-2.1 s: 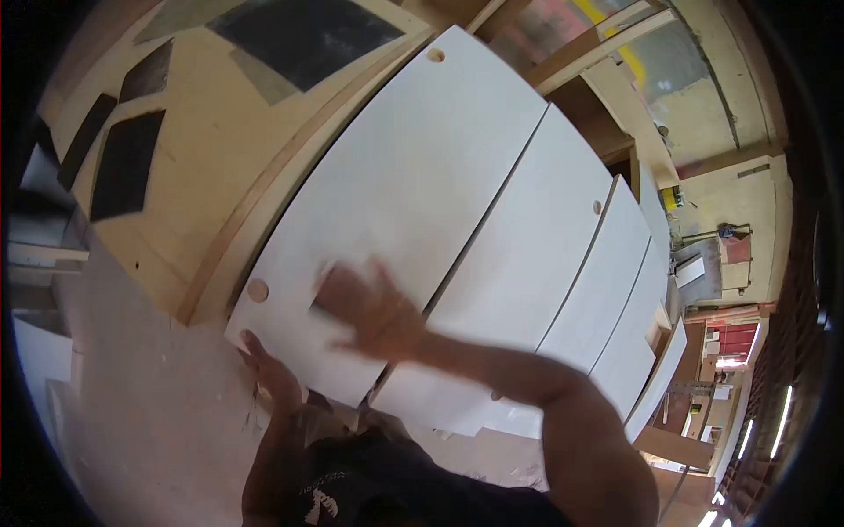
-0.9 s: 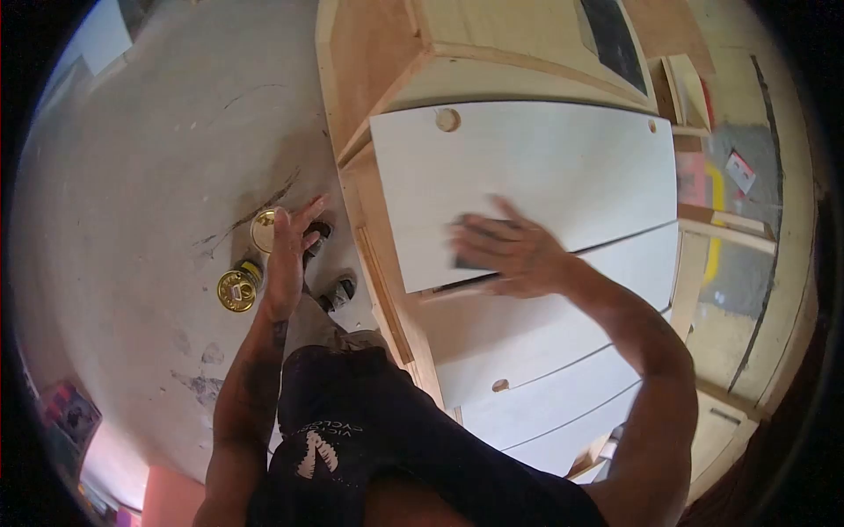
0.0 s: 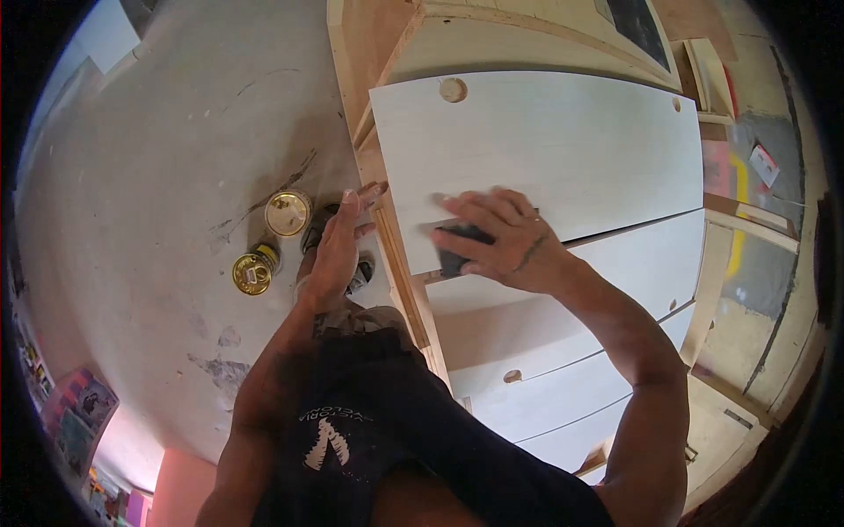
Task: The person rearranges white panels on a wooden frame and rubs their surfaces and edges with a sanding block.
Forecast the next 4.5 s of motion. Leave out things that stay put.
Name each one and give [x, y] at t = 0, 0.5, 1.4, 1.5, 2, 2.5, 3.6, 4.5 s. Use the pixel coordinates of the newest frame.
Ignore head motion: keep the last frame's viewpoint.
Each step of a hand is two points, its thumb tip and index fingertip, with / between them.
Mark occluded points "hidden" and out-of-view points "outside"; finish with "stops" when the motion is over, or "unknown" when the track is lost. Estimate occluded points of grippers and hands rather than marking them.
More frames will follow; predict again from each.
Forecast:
dark sanding block: [467, 249] [524, 242] [528, 111] [601, 110] [576, 99] [466, 112] [541, 122] [607, 157]
left hand: [346, 189]/[378, 188] [381, 200]/[391, 196] [435, 255]/[384, 192] [435, 257]/[388, 193] [434, 257]/[389, 196] [435, 258]/[392, 196] [409, 227]/[363, 153] [532, 169]/[542, 135]
right hand: [468, 270]/[440, 239] [516, 256]/[494, 219] [490, 141]/[516, 84] [565, 111]/[600, 85] [542, 110]/[551, 79] [442, 127]/[444, 88] [482, 142]/[522, 95] [568, 159]/[602, 135]

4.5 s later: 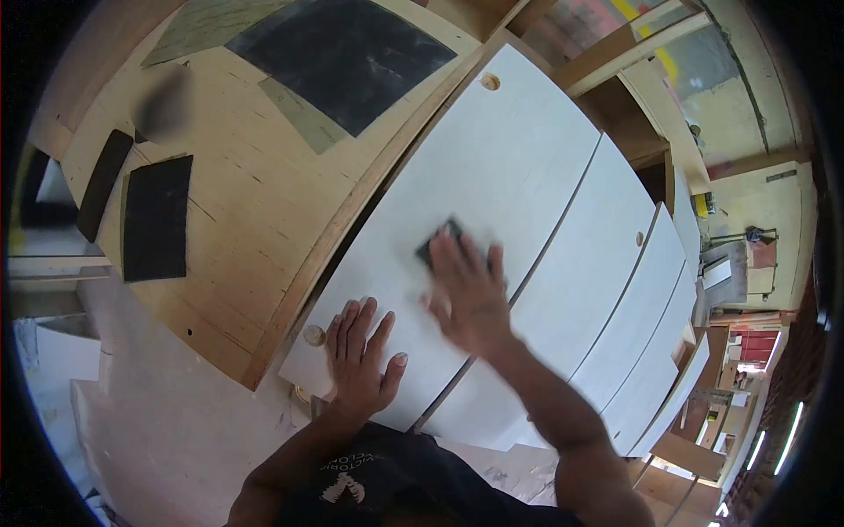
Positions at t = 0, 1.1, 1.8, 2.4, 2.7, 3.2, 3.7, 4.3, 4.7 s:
dark sanding block: [455, 256] [430, 211] [563, 151] [653, 380] [613, 468] [572, 471] [539, 476] [537, 469] [533, 466]
left hand: [400, 355]/[388, 315] [388, 366]/[375, 322] [396, 375]/[383, 334] [562, 161]/[563, 116] [583, 166]/[587, 127] [547, 415]/[569, 380] [589, 278]/[594, 241] [591, 317]/[604, 283] [618, 205]/[621, 173]
right hand: [425, 297]/[435, 241] [405, 245]/[416, 192] [563, 152]/[567, 137] [678, 387]/[666, 378] [632, 476]/[629, 466] [590, 466]/[578, 466] [553, 458]/[538, 446] stops

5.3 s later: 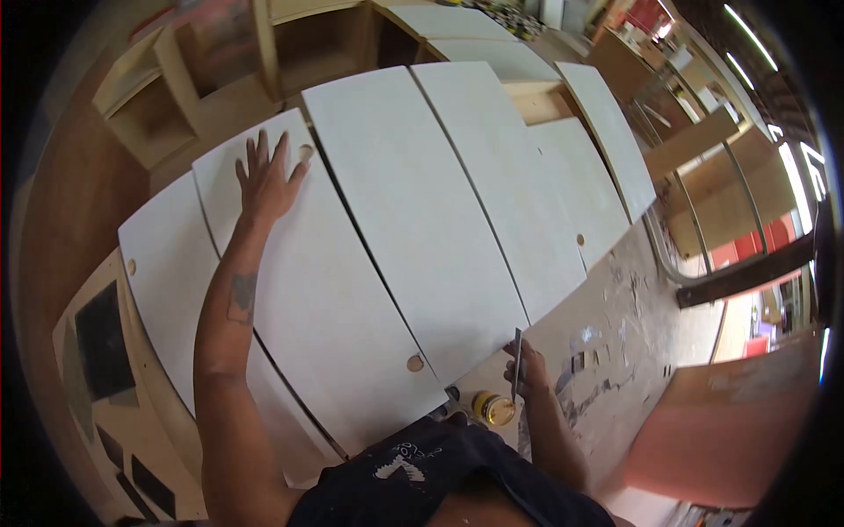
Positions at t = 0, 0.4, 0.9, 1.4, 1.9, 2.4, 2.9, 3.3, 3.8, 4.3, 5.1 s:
dark sanding block: [517, 365] [512, 376] [537, 358] [510, 245] [409, 127] [409, 153] [433, 203] [356, 88] [330, 97] [339, 126] [404, 229]
left hand: [303, 165]/[282, 134] [351, 98]/[334, 73] [395, 136]/[385, 103] [474, 341]/[478, 302] [436, 304]/[420, 261] [436, 300]/[418, 262] [439, 300]/[420, 261] [438, 301]/[421, 261] [425, 298]/[418, 276] [426, 299]/[417, 277] [361, 126]/[349, 97]
right hand: [518, 339]/[509, 344] [522, 344]/[506, 345] [559, 338]/[537, 339] [505, 259]/[504, 228] [382, 152]/[391, 111] [401, 188]/[390, 151] [415, 244]/[412, 195] [321, 102]/[331, 75] [299, 117]/[305, 84] [313, 151]/[316, 116] [388, 277]/[377, 232]

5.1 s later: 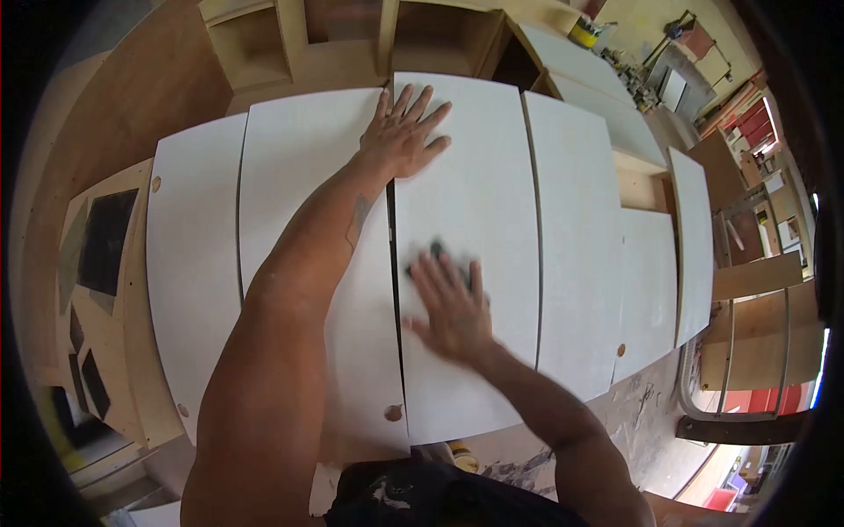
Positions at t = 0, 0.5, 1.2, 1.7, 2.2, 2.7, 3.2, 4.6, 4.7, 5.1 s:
dark sanding block: [446, 274] [437, 405] [435, 411] [436, 408] [456, 329] [530, 246] [525, 379] [485, 350] [499, 259] [520, 234]
left hand: [447, 137]/[444, 99] [442, 140]/[446, 103] [446, 135]/[450, 99] [437, 130]/[446, 95] [431, 128]/[442, 96] [424, 118]/[439, 94] [418, 113]/[434, 91] [436, 131]/[445, 102] stops
right hand: [406, 317]/[416, 264] [402, 435]/[413, 394] [397, 439]/[420, 399] [385, 433]/[423, 397] [406, 349]/[444, 308] [492, 257]/[513, 219] [479, 401]/[514, 359] [443, 384]/[475, 342] [461, 294]/[493, 246] [480, 262]/[519, 224]

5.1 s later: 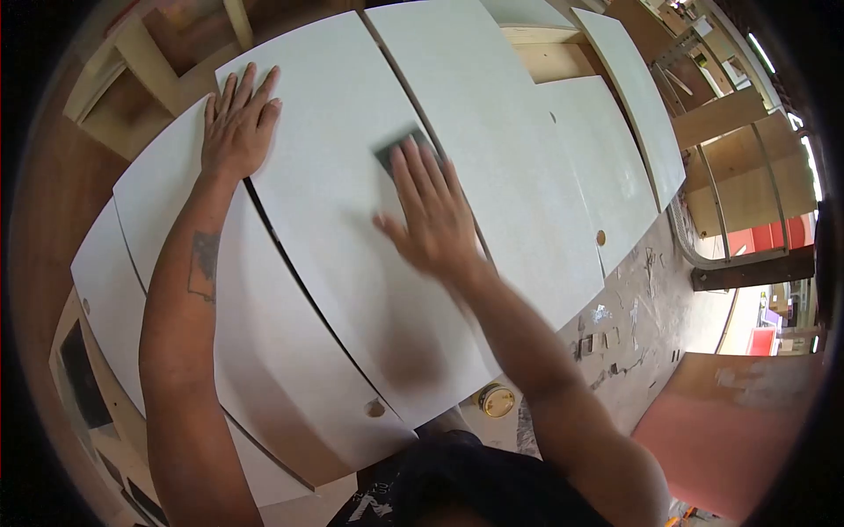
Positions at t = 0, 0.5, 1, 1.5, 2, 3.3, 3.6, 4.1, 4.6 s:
dark sanding block: [410, 163] [429, 158] [437, 169] [456, 225] [388, 123] [528, 405] [533, 397] [533, 392] [539, 416]
white panel with two hinge holes: [363, 217] [363, 217] [363, 217] [363, 217] [363, 217] [363, 217] [335, 227] [347, 232] [363, 216]
right hand: [378, 216]/[404, 153] [381, 212]/[426, 149] [387, 219]/[431, 155] [417, 284]/[452, 216] [348, 168]/[377, 106] [547, 393]/[519, 367] [545, 388]/[513, 368] [544, 385]/[510, 372] [542, 437]/[527, 419]

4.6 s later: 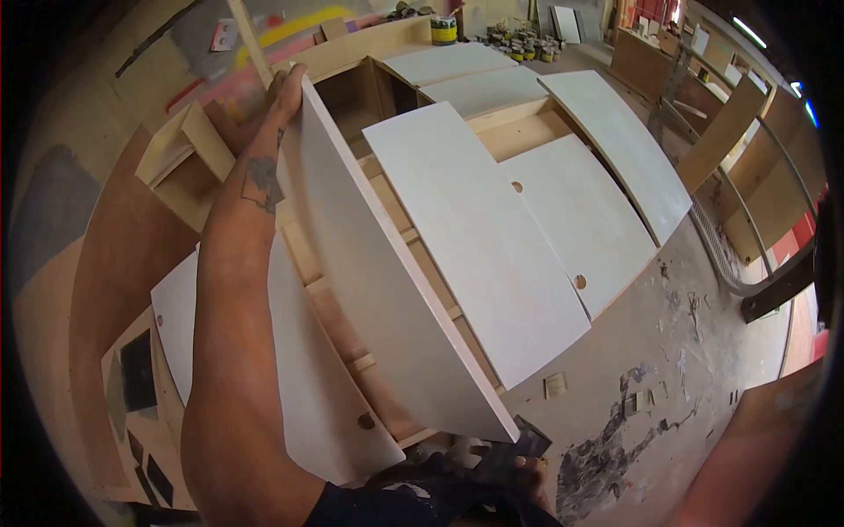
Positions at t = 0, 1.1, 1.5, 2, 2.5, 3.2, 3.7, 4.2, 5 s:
dark sanding block: [522, 451] [469, 472] [452, 478] [448, 464] [447, 455] [444, 454] [461, 449] [440, 328] [399, 259]
white panel with two hinge holes: [376, 283] [360, 302] [366, 308] [371, 294] [377, 300] [388, 303] [385, 302] [353, 270] [353, 270]
left hand: [307, 64]/[297, 76] [258, 142]/[267, 150] [259, 169]/[262, 174] [278, 171]/[273, 187] [292, 190]/[274, 173] [296, 183]/[276, 162] [300, 187]/[280, 165] [340, 248]/[322, 210] [330, 242]/[309, 209]
right hand: [522, 470]/[512, 454] [491, 466]/[466, 437] [465, 475]/[436, 447] [461, 460]/[436, 436] [456, 447]/[438, 430] [450, 448]/[438, 425] [472, 439]/[471, 417] [408, 364]/[405, 325] [379, 295]/[379, 254]

